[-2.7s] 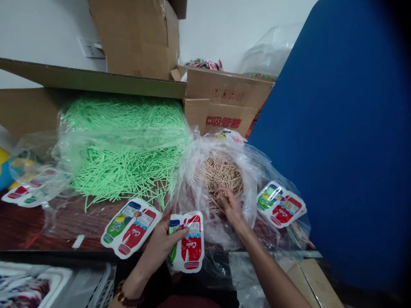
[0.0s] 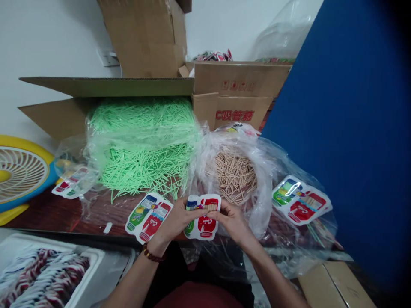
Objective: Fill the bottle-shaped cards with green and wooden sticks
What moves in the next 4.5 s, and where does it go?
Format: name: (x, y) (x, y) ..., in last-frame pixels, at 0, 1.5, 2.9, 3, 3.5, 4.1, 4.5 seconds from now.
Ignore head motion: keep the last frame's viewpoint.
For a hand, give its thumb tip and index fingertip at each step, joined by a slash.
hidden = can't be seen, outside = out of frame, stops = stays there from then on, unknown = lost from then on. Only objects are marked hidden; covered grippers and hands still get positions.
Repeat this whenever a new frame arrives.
green and red bottle-shaped card pouch: (202, 217) (293, 200) (297, 199) stops
green and red bottle-shaped card pouch: (148, 218) (148, 218) (148, 218) (148, 218) (140, 214) stops
small bunch of wooden sticks: (211, 207) (313, 202) hidden hidden hidden hidden hidden
left hand: (207, 212)/(204, 209) (215, 209)/(216, 203) (144, 207)/(141, 201) (141, 207)/(142, 201) (134, 202)/(133, 205) stops
right hand: (209, 215)/(209, 207) (310, 199)/(310, 199) (168, 173)/(167, 175) (167, 170)/(167, 172) (170, 171)/(170, 173) (167, 172)/(169, 174) (165, 169)/(169, 173)

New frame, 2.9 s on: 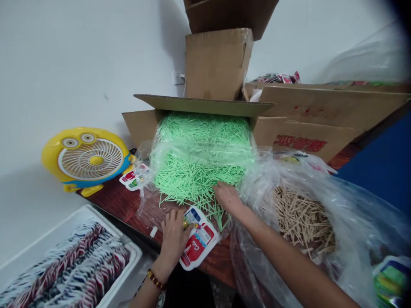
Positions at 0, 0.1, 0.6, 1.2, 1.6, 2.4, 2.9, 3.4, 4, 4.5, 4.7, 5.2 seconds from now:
green and red bottle-shaped card pouch: (193, 238) (193, 238) (188, 229) (189, 231) (187, 229) (187, 228) (190, 242) (190, 244) (188, 242) (194, 254) (209, 275) (217, 292)
small bunch of green sticks: hidden hidden hidden (218, 185) (221, 184) (216, 200) (221, 197) (220, 194) (222, 199) (232, 213) (236, 214) (226, 236)
left hand: (190, 221)/(188, 213) (187, 219)/(188, 213) (182, 212)/(181, 215) (182, 213)/(184, 214) (180, 213)/(182, 214) (182, 214)/(181, 214) (187, 222)/(185, 223) (188, 224)/(188, 222) (185, 223)/(184, 223) (189, 230)/(187, 231) (203, 243)/(200, 244) (216, 252)/(208, 261)
right hand: (218, 191)/(215, 192) (216, 187)/(214, 188) (218, 188)/(216, 190) (216, 189)/(217, 192) (216, 187)/(218, 191) (211, 201)/(210, 202) (215, 192)/(216, 193) (213, 198)/(218, 199) (215, 197)/(221, 200) (229, 205)/(225, 208) (236, 206)/(234, 205) (220, 243)/(225, 247)

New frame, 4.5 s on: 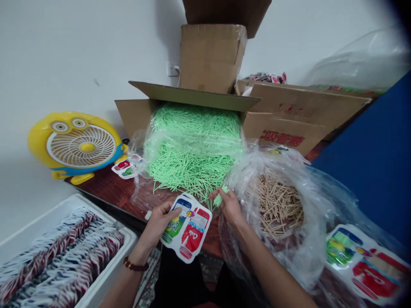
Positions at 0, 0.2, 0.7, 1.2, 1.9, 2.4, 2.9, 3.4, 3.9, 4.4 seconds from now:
green and red bottle-shaped card pouch: (186, 228) (199, 243) (205, 254) (209, 263) (219, 254) (225, 237) (223, 232) (224, 229) (226, 232) (223, 232)
small bunch of green sticks: (220, 196) (224, 195) (214, 212) (241, 212) (215, 230) (216, 224) (215, 220) (213, 216) (214, 216) (211, 218)
left hand: (182, 210)/(180, 211) (195, 219)/(191, 221) (206, 225)/(199, 233) (210, 232)/(199, 246) (215, 227)/(213, 231) (215, 222)/(216, 215) (216, 222)/(217, 218) (219, 225)/(219, 217) (215, 221)/(218, 215) (214, 226)/(217, 218)
right hand: (218, 189)/(214, 192) (224, 188)/(222, 188) (210, 218)/(214, 221) (245, 205)/(241, 203) (224, 226)/(216, 203) (226, 220)/(218, 218) (224, 213)/(222, 218) (228, 214)/(227, 216) (227, 208)/(225, 210) (225, 206)/(226, 208)

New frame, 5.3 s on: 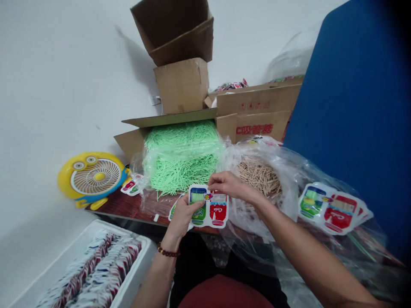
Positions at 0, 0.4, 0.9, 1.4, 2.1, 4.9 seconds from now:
green and red bottle-shaped card pouch: (209, 207) (192, 211) (176, 226) (184, 223) (191, 225) (208, 230)
small bunch of green sticks: (198, 198) (183, 205) (165, 221) (175, 217) (181, 218) hidden
left hand: (206, 201)/(204, 195) (191, 208)/(189, 203) (173, 221)/(173, 217) (181, 219)/(181, 214) (187, 221)/(188, 215) (213, 217)/(211, 215)
right hand: (210, 188)/(210, 191) (208, 184)/(206, 187) (201, 192)/(199, 194) (198, 181)/(195, 180) (186, 184)/(187, 182) (213, 212)/(216, 214)

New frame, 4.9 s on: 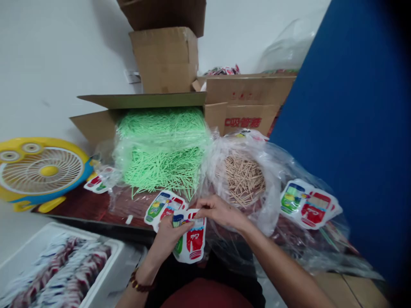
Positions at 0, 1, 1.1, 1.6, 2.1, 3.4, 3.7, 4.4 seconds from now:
green and red bottle-shaped card pouch: (189, 237) (207, 238) (206, 237) (202, 236) (201, 236) (205, 237) stops
left hand: (195, 222)/(193, 218) (212, 224)/(207, 229) (209, 223)/(205, 227) (205, 221)/(202, 225) (206, 221)/(202, 227) (209, 224)/(207, 225) (208, 224)/(207, 226) (210, 226)/(208, 229)
right hand: (196, 216)/(199, 218) (229, 166)/(227, 166) (225, 163)/(225, 162) (217, 167)/(219, 163) (231, 164)/(232, 163) (243, 185)/(244, 190) unknown

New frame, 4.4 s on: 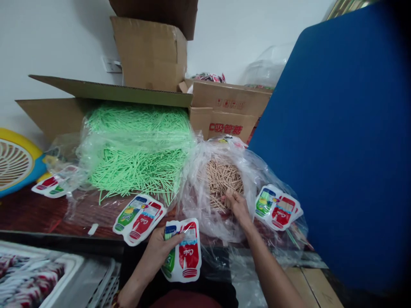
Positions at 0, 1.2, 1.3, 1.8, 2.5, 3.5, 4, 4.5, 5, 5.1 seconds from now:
green and red bottle-shaped card pouch: (182, 250) (191, 256) (191, 257) (187, 249) (182, 232) (179, 227) (198, 221) (268, 202) (276, 208) (274, 208)
small bunch of wooden sticks: (227, 198) (211, 206) (209, 207) (205, 210) (189, 221) (186, 216) (241, 205) (286, 197) (286, 205) (284, 205)
left hand: (187, 234)/(185, 238) (197, 238)/(199, 237) (196, 238)/(199, 235) (194, 234)/(195, 232) (190, 218)/(189, 219) (187, 216)/(187, 215) (194, 219)/(188, 222) (197, 219)/(197, 216) (165, 214)/(164, 212) (157, 213)/(157, 210)
right hand: (227, 193)/(225, 196) (216, 202)/(214, 198) (213, 203)/(211, 199) (206, 210)/(204, 208) (199, 215)/(196, 202) (190, 223)/(188, 212) (203, 221)/(201, 218) (271, 199)/(272, 195) (281, 205)/(286, 205) (281, 206)/(288, 206)

